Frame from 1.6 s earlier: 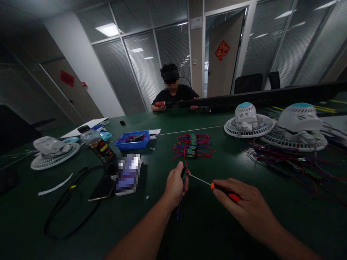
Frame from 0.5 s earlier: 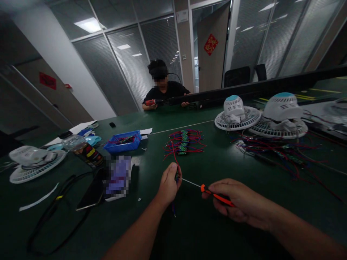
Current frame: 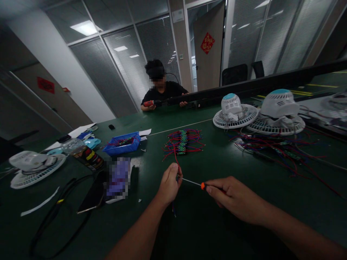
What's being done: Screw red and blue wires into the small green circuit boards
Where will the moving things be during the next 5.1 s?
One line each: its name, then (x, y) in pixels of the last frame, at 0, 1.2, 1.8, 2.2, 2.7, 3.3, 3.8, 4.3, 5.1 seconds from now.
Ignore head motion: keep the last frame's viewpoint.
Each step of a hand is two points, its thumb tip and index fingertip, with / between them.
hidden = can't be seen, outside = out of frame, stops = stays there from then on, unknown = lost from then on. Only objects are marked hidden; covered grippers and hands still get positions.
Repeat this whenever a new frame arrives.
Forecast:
orange and black screwdriver: (207, 187) (205, 182) stops
right hand: (205, 188)/(216, 205) (206, 177)/(203, 174) (205, 177)/(207, 169) (209, 172)/(206, 171) (206, 174)/(208, 167) (204, 176)/(208, 166) (206, 173)/(207, 168) (208, 174)/(208, 168) (210, 170)/(206, 171)

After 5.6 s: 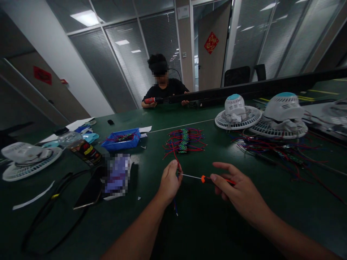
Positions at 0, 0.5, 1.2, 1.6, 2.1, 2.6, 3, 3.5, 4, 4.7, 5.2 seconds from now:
right hand: (210, 174)/(212, 166) (209, 176)/(213, 166) (210, 173)/(212, 166) (210, 175)/(213, 165) (218, 166)/(211, 166) (212, 172)/(212, 166) (211, 176)/(215, 164) (214, 169)/(210, 168) (210, 172)/(214, 165) (214, 169)/(212, 166) (211, 173)/(217, 161)

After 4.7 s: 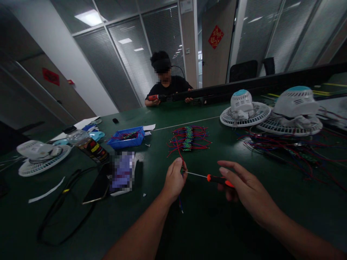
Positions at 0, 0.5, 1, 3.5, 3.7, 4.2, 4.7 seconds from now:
right hand: (220, 167)/(217, 164) (217, 171)/(223, 159) (220, 168)/(220, 162) (218, 171)/(218, 164) (217, 172)/(219, 162) (221, 166)/(217, 165) (222, 165)/(217, 164)

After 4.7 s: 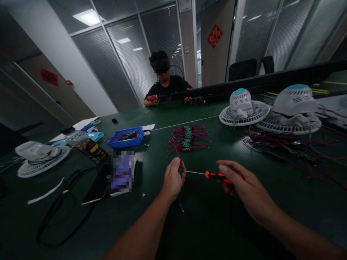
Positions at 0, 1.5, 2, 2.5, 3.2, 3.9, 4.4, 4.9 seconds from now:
orange and black screwdriver: (213, 175) (212, 175) (213, 176) (212, 173) (214, 174) (213, 173) (215, 173) (221, 171)
right hand: (221, 164)/(216, 163) (217, 171)/(217, 163) (219, 165)/(215, 164) (217, 169)/(217, 163) (220, 164)/(217, 163) (219, 169)/(218, 159) (221, 162)/(216, 164) (226, 160)/(223, 165)

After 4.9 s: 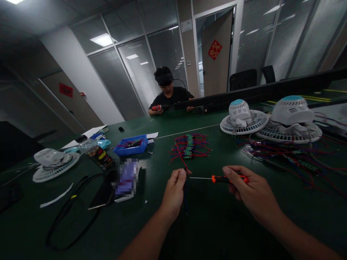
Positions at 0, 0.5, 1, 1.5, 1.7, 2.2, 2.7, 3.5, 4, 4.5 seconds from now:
orange and black screwdriver: (219, 179) (227, 179) (228, 185) (205, 186) (209, 184) (207, 203) (208, 202) (209, 208) (226, 186) hidden
small green circuit board with red and blue wires: (184, 181) (191, 186) (190, 196) (194, 200) (195, 201) (195, 202) (195, 203) (196, 204) (187, 194) (193, 200)
left hand: (184, 170)/(189, 174) (195, 187)/(192, 183) (191, 197)/(189, 196) (196, 201)/(197, 202) (197, 203)/(198, 203) (198, 206)/(200, 204) (199, 207)/(203, 208) (199, 210)/(201, 210) (190, 196)/(186, 191) (194, 205)/(195, 199)
right hand: (223, 168)/(222, 173) (231, 168)/(234, 181) (228, 175)/(234, 183) (209, 187)/(204, 178) (208, 186)/(202, 187) (201, 207)/(207, 218) (202, 208)/(206, 219) (202, 211)/(205, 221) (228, 195)/(224, 184) unknown

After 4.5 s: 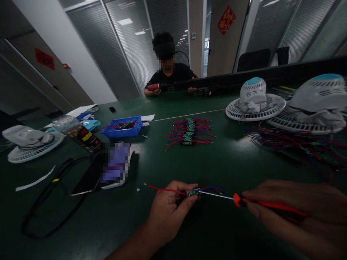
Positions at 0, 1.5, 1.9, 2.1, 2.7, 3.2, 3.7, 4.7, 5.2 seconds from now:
orange and black screwdriver: hidden hidden hidden (247, 193) (247, 193) (248, 194) (247, 192) (249, 191) (253, 187)
small green circuit board with red and blue wires: (193, 192) (194, 197) (196, 199) (196, 199) (196, 200) (197, 200) (197, 200) (196, 200) (197, 197)
left hand: (195, 198)/(195, 190) (196, 202)/(197, 193) (195, 203)/(196, 195) (196, 204)/(197, 195) (196, 203)/(196, 196) (195, 205)/(197, 197) (196, 205)/(197, 197) (195, 203)/(197, 196) (195, 201)/(196, 195)

